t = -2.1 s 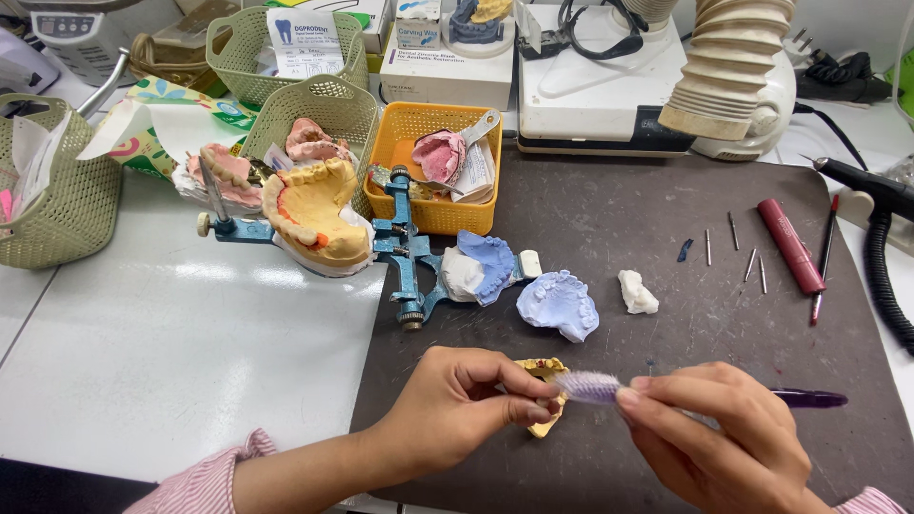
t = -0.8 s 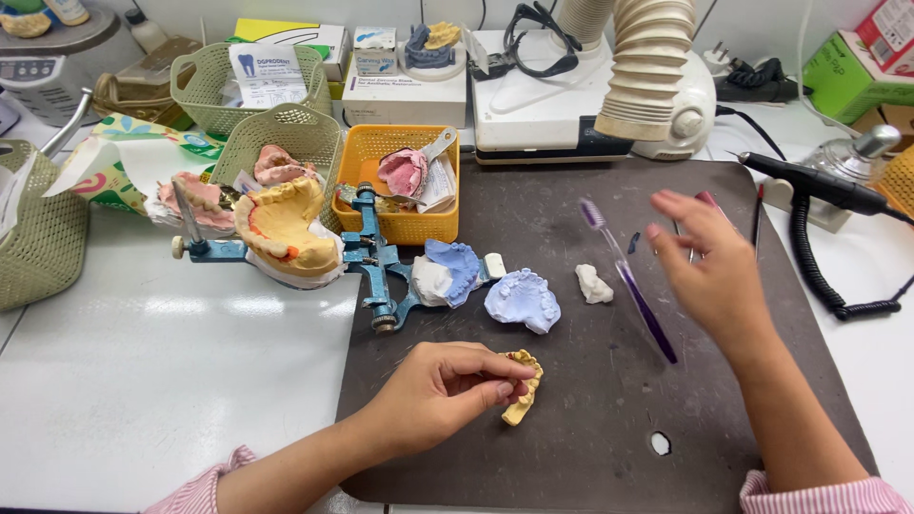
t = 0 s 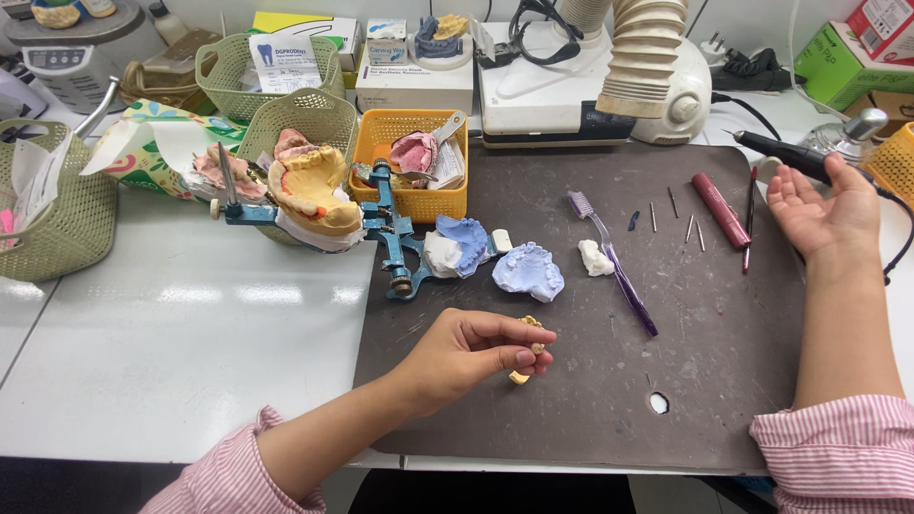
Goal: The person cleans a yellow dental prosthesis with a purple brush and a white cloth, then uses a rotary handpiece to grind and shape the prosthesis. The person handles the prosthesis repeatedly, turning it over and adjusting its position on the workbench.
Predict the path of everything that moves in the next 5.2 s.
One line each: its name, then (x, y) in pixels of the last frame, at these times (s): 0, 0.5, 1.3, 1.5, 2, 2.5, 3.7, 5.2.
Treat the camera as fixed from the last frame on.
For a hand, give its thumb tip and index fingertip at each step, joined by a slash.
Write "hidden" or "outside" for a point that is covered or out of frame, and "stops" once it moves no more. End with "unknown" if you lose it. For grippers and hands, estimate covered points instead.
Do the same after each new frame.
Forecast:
black rotary handpiece: (803, 158) (799, 152) (787, 152) (797, 147) (833, 157) (830, 150) (661, 292) (622, 322)
small tooth-colored dental crown: (537, 348) (534, 340) (534, 340) (533, 340) (535, 345) (530, 347) (519, 331) (528, 342)
left hand: (528, 356)/(549, 338) (525, 347)/(544, 333) (524, 346)/(542, 332) (524, 346)/(542, 333) (527, 353)/(545, 336) (523, 351)/(541, 344) (507, 335)/(527, 327) (514, 340)/(522, 340)
right hand: (839, 158)/(828, 156) (835, 131)/(821, 133) (824, 133)/(819, 147) (836, 135)/(834, 145) (868, 146)/(844, 157) (876, 132)/(868, 147) (637, 329)/(646, 309) (596, 360)/(586, 337)

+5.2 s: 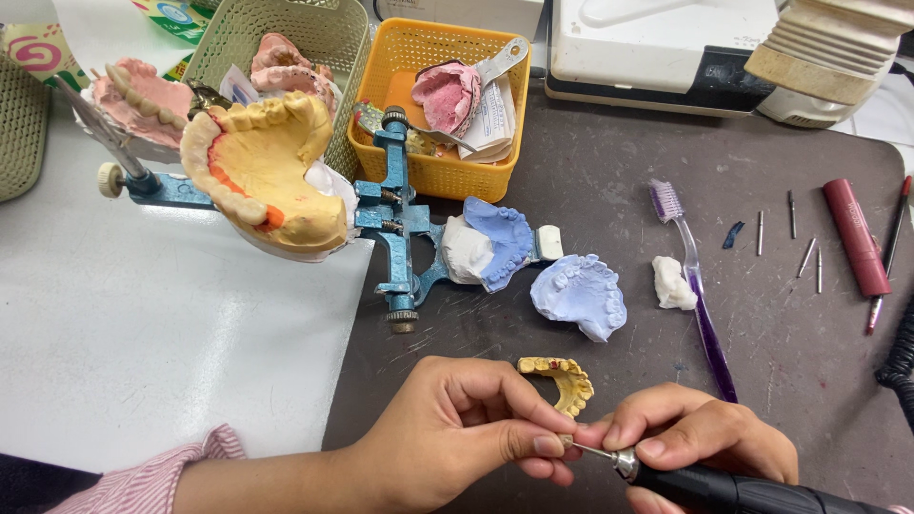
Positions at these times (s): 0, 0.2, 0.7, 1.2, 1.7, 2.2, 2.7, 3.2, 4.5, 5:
black rotary handpiece: (750, 495) (749, 496) (748, 493) (760, 484) (755, 480) (754, 477) (749, 468) stops
right hand: (662, 478)/(655, 443) (677, 474)/(657, 441) (652, 477)/(651, 440) (636, 482)/(648, 442) (634, 474)/(645, 438) (635, 473)/(643, 435) (631, 460)/(634, 425) stops

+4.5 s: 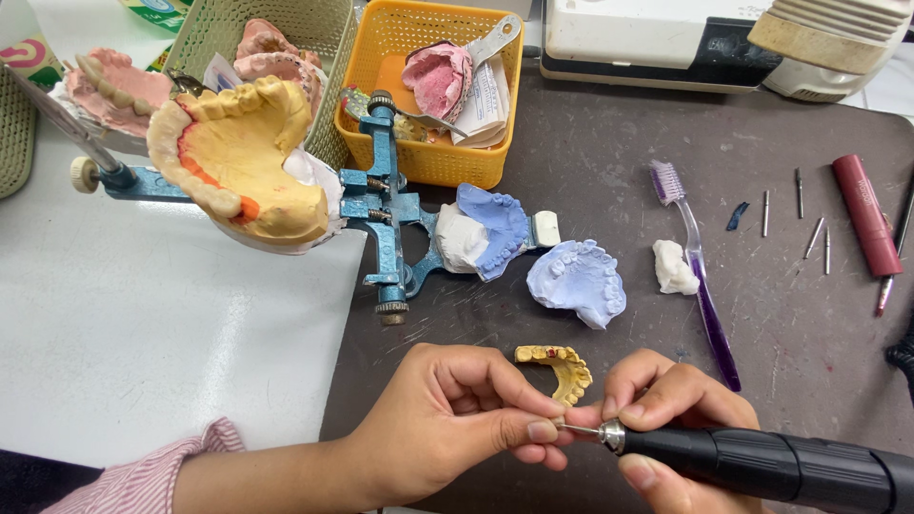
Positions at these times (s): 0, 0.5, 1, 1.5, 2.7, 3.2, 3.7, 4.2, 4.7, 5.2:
black rotary handpiece: (754, 463) (759, 465) (756, 463) (755, 462) (761, 462) (757, 461) (758, 462) (758, 464) (783, 460) (809, 466)
small tooth-colored dental crown: (557, 424) (561, 424) (560, 422) (559, 422) (557, 422) (558, 421) (558, 422) (559, 419) (559, 416) (549, 396)
left hand: (538, 421)/(546, 417) (539, 425)/(547, 421) (541, 423)/(546, 421) (539, 420)/(547, 417) (536, 414)/(545, 414) (536, 416)/(544, 413) (539, 418)/(544, 415) (539, 418)/(545, 412) (537, 416)/(544, 406) (532, 397)/(562, 375)
right hand: (633, 451)/(634, 420) (632, 452)/(635, 419) (635, 451)/(637, 422) (633, 453)/(637, 422) (635, 450)/(639, 419) (635, 450)/(638, 421) (633, 451)/(637, 421) (632, 454)/(638, 423) (659, 452)/(654, 414) (686, 458)/(684, 406)

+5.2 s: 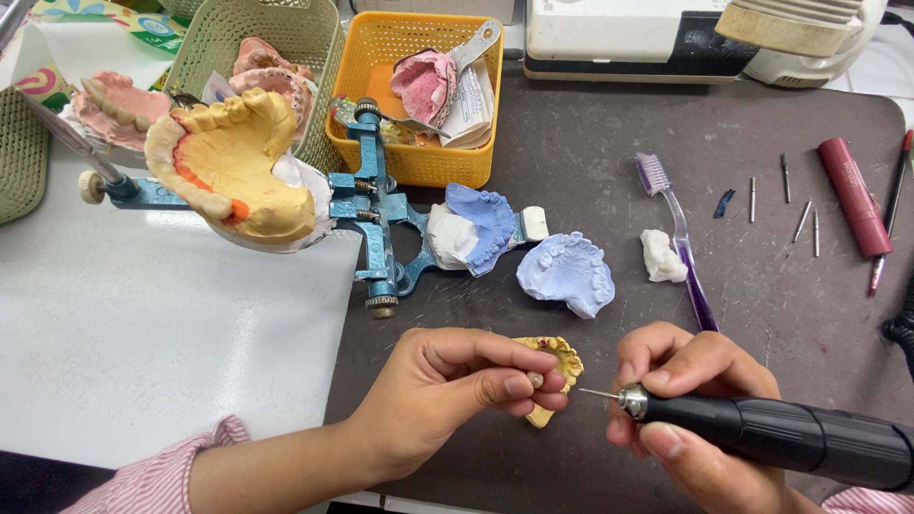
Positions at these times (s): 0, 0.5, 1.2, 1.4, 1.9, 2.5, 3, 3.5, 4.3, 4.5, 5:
black rotary handpiece: (778, 433) (757, 464) (740, 472) (738, 472) (733, 468) (730, 466) stops
small tooth-colored dental crown: (534, 380) (536, 385) (549, 400) (549, 398) (546, 394) stops
left hand: (518, 381)/(546, 360) (518, 379)/(535, 372) (528, 391)/(547, 382) (525, 390)/(546, 382) (527, 391)/(543, 379) stops
right hand: (664, 432)/(662, 383) (630, 438)/(642, 396) (613, 439)/(631, 407) (613, 439)/(629, 406) (606, 436)/(622, 406) (602, 431)/(620, 406) stops

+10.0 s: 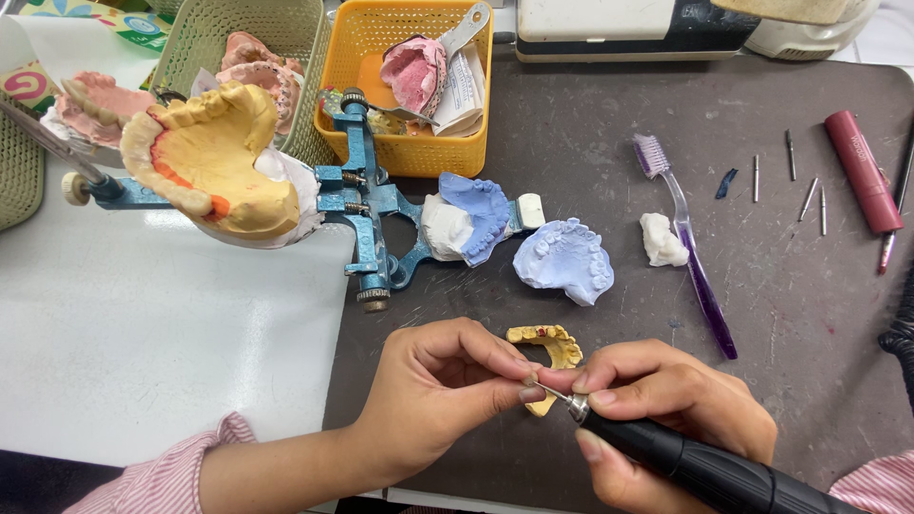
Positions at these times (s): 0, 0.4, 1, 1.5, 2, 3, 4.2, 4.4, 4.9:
black rotary handpiece: (711, 474) (711, 474) (710, 473) (710, 474) (711, 474) (731, 463) (721, 473) stops
left hand: (520, 387)/(517, 376) (518, 385)/(517, 376) (519, 388)/(513, 375) (520, 389)/(514, 375) (519, 390)/(513, 375) (521, 384)/(537, 358) (521, 385)/(532, 368) stops

